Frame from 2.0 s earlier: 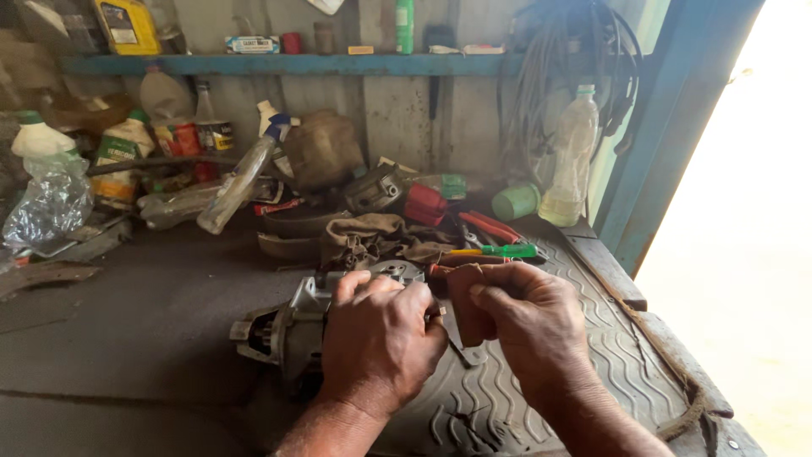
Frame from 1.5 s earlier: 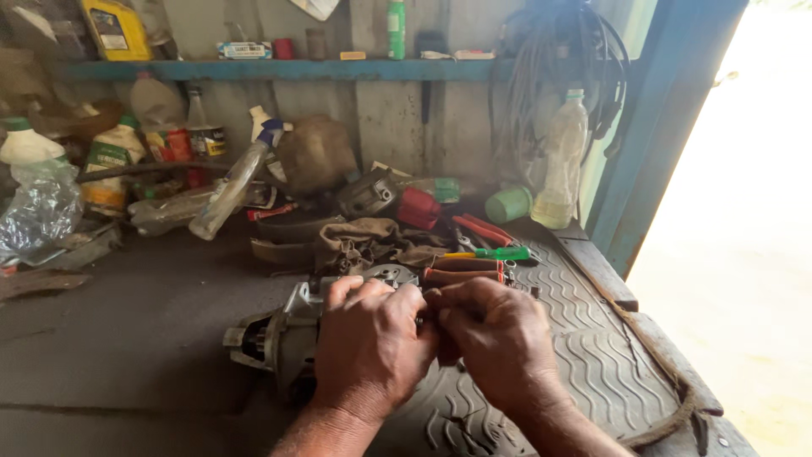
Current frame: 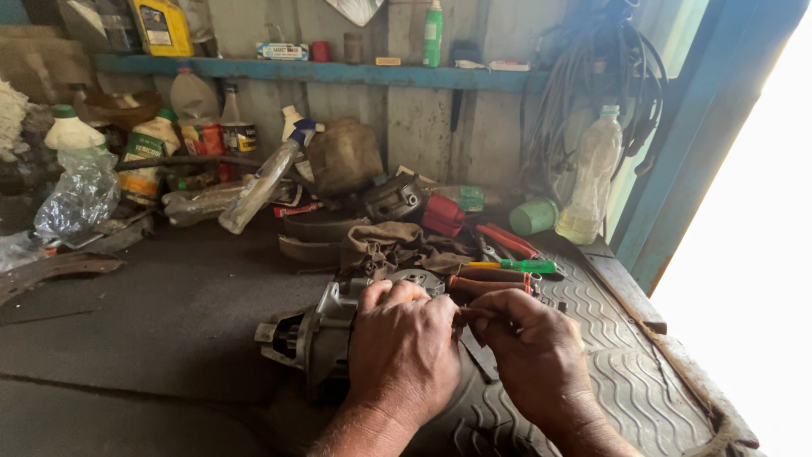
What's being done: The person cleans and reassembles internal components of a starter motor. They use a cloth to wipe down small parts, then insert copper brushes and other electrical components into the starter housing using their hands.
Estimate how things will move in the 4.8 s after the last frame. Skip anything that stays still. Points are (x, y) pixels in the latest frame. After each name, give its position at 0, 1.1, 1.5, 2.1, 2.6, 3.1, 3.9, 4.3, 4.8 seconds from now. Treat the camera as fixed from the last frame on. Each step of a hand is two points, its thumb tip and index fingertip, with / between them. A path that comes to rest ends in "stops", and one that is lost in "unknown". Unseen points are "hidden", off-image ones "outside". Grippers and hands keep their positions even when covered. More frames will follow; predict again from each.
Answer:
reddish-brown piece of emery cloth: (463, 317) (465, 322) (461, 318) (462, 321) (470, 316) (500, 317) (460, 317) stops
left hand: (439, 327)/(445, 324) (440, 329)/(448, 324) (442, 322)/(454, 318) (439, 326)/(449, 323) (441, 325)/(450, 324) (461, 324)/(452, 325) (449, 317)/(442, 325) (445, 323)/(444, 321) (448, 315)/(440, 320)
right hand: (475, 318)/(476, 309) (474, 319)/(471, 309) (475, 320)/(472, 309) (472, 323)/(473, 315) (477, 318)/(475, 305) (496, 318)/(493, 308) (475, 344)/(466, 304) (470, 333)/(461, 301) (468, 340)/(457, 314)

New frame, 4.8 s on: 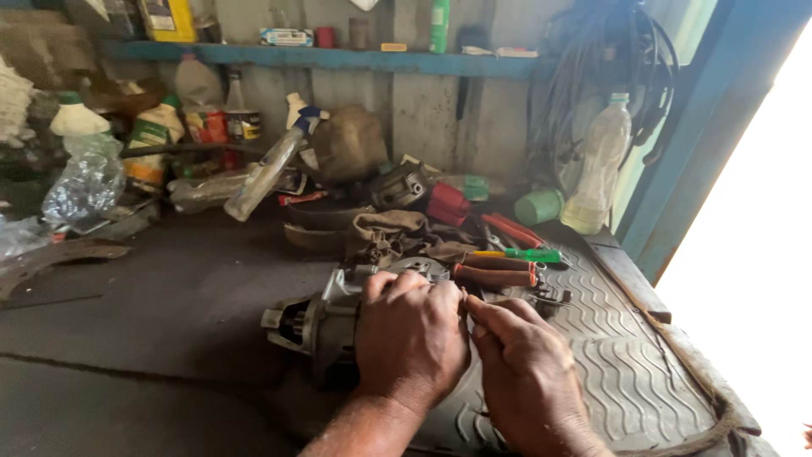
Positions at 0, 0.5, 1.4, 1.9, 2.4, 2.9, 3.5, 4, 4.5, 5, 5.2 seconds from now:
starter motor: (353, 324) (354, 327) (356, 327) (357, 324) (358, 326) (355, 330) (371, 321) (373, 328) (393, 297) (413, 280) (422, 281)
reddish-brown piece of emery cloth: (466, 302) (469, 308) (473, 309) (469, 301) (472, 301) (505, 304) (547, 309) (547, 309) hidden hidden hidden
left hand: (458, 301)/(449, 305) (457, 309)/(457, 310) (458, 308)/(455, 313) (464, 310)/(452, 311) (459, 307)/(453, 310) (466, 324)/(470, 298) (349, 243)/(325, 241) (368, 264)/(342, 297) (376, 243)/(372, 261) (369, 262)/(411, 258) (370, 260)/(407, 251)
right hand: (478, 325)/(467, 299) (479, 318)/(473, 291) (483, 316)/(473, 292) (479, 323)/(470, 295) (482, 320)/(472, 296) (553, 303)/(549, 278) (481, 337)/(482, 335) (435, 337)/(428, 350) (466, 298)/(462, 302) (410, 220)/(422, 193) (460, 229)/(452, 212)

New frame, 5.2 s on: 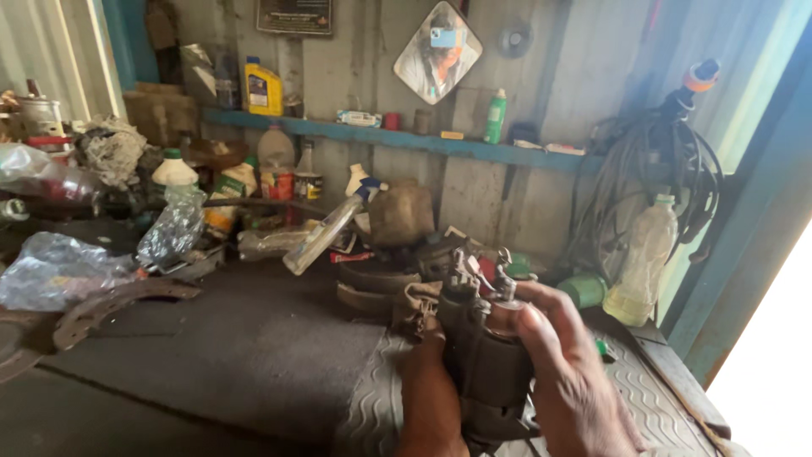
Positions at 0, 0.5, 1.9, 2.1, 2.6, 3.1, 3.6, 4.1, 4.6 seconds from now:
starter motor: (485, 358) (486, 355) (520, 352) (519, 362) (508, 371) (504, 373) (477, 364) (471, 365) (465, 364)
left hand: (430, 328)/(464, 322) (474, 319)/(466, 288) (492, 332)/(487, 327) (503, 333)/(490, 330) (496, 325)/(486, 338) (486, 324)/(479, 333) (463, 314)/(466, 317) (446, 303)/(450, 309) (445, 303)/(449, 308)
right hand: (530, 315)/(519, 295) (552, 327)/(532, 306) (498, 373)/(546, 310) (503, 378)/(523, 309) (505, 374)/(520, 316) (497, 374)/(516, 321) (543, 378)/(526, 336) outside/(501, 446) (516, 447)/(510, 428)

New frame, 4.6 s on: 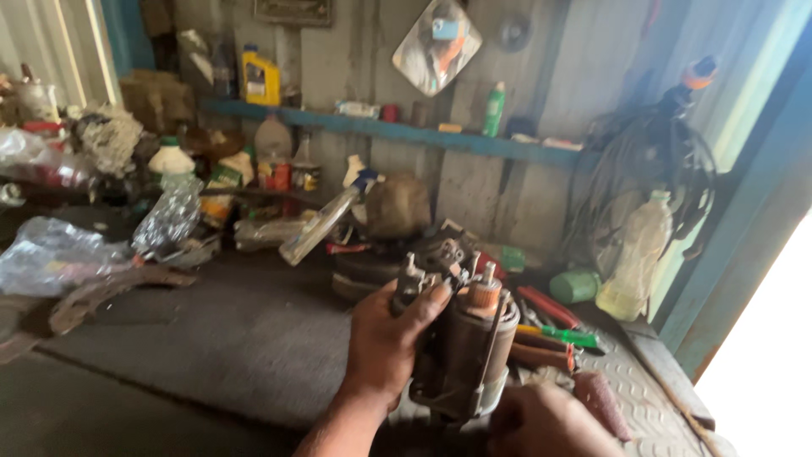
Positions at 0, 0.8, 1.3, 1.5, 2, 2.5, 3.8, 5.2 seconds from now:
starter motor: (461, 349) (457, 343) (473, 348) (471, 348) (473, 349) (473, 342) (484, 341) (474, 329)
small metal washer: hidden hidden hidden (503, 262) (503, 284) hidden hidden hidden
left hand: (441, 290)/(445, 295) (434, 285)/(444, 289) (458, 289)/(463, 289) (457, 289)/(460, 292) (461, 292)/(468, 292) (455, 293)/(459, 287) (456, 300)/(461, 293) (411, 285)/(429, 285)
right hand: (509, 431)/(503, 413) (517, 384)/(512, 370) (557, 259)/(549, 237) (522, 269)/(518, 248) (519, 283)/(506, 264) (538, 326)/(512, 296) (466, 370)/(526, 294) (483, 358)/(519, 283)

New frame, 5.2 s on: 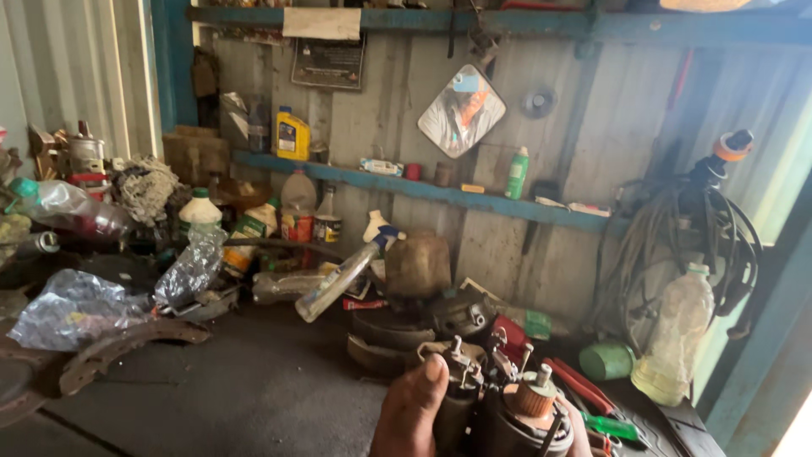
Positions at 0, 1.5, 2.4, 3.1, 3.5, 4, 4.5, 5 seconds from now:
starter motor: (501, 419) (503, 437) (513, 435) (512, 435) (505, 426) (514, 431) (514, 431) (511, 423)
left hand: (432, 363)/(451, 361) (452, 383)/(466, 394) (475, 394)/(479, 392) (475, 396)/(471, 406) (455, 368)/(451, 408) (453, 373)/(449, 419) (453, 370)/(450, 421) (450, 371)/(456, 412)
right hand: (512, 455)/(551, 366) outside/(527, 385) (500, 448)/(552, 379) (552, 418)/(542, 382) (538, 429)/(552, 375) (564, 419)/(565, 375) (563, 395)/(519, 384) (517, 446)/(542, 384)

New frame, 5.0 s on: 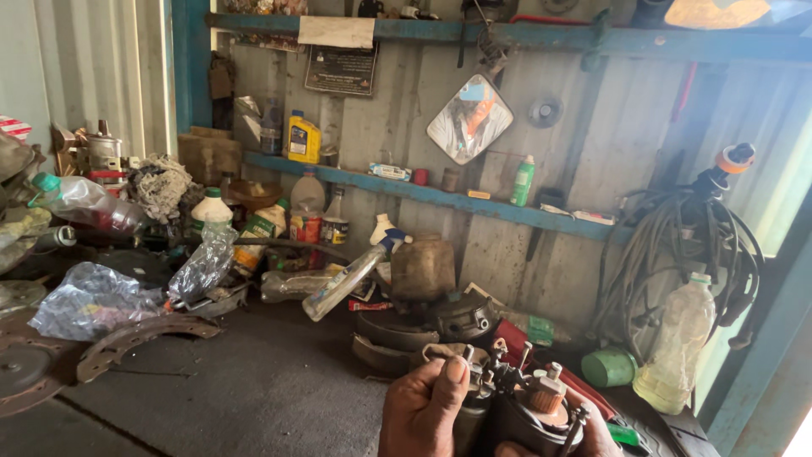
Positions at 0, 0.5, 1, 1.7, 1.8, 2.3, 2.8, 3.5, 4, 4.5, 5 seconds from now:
starter motor: (514, 419) (514, 425) (520, 425) (526, 442) (528, 453) (523, 429) (520, 429) (533, 434) (593, 439) (507, 454) outside
left hand: (457, 364)/(461, 404) (462, 365)/(463, 409) (483, 385)/(498, 383) (483, 378)/(504, 378) (480, 373)/(483, 367) (477, 361)/(490, 364) (477, 365)/(488, 383) (490, 383)/(490, 391) outside/(558, 405) (503, 431)/(508, 393) outside/(534, 409)
right hand: (518, 443)/(544, 384) (537, 356)/(507, 324) (539, 383)/(509, 374) (507, 394)/(493, 375) (535, 383)/(519, 367) (521, 361)/(507, 350) (518, 377)/(505, 372) (531, 436)/(524, 416) outside/(541, 444) outside outside

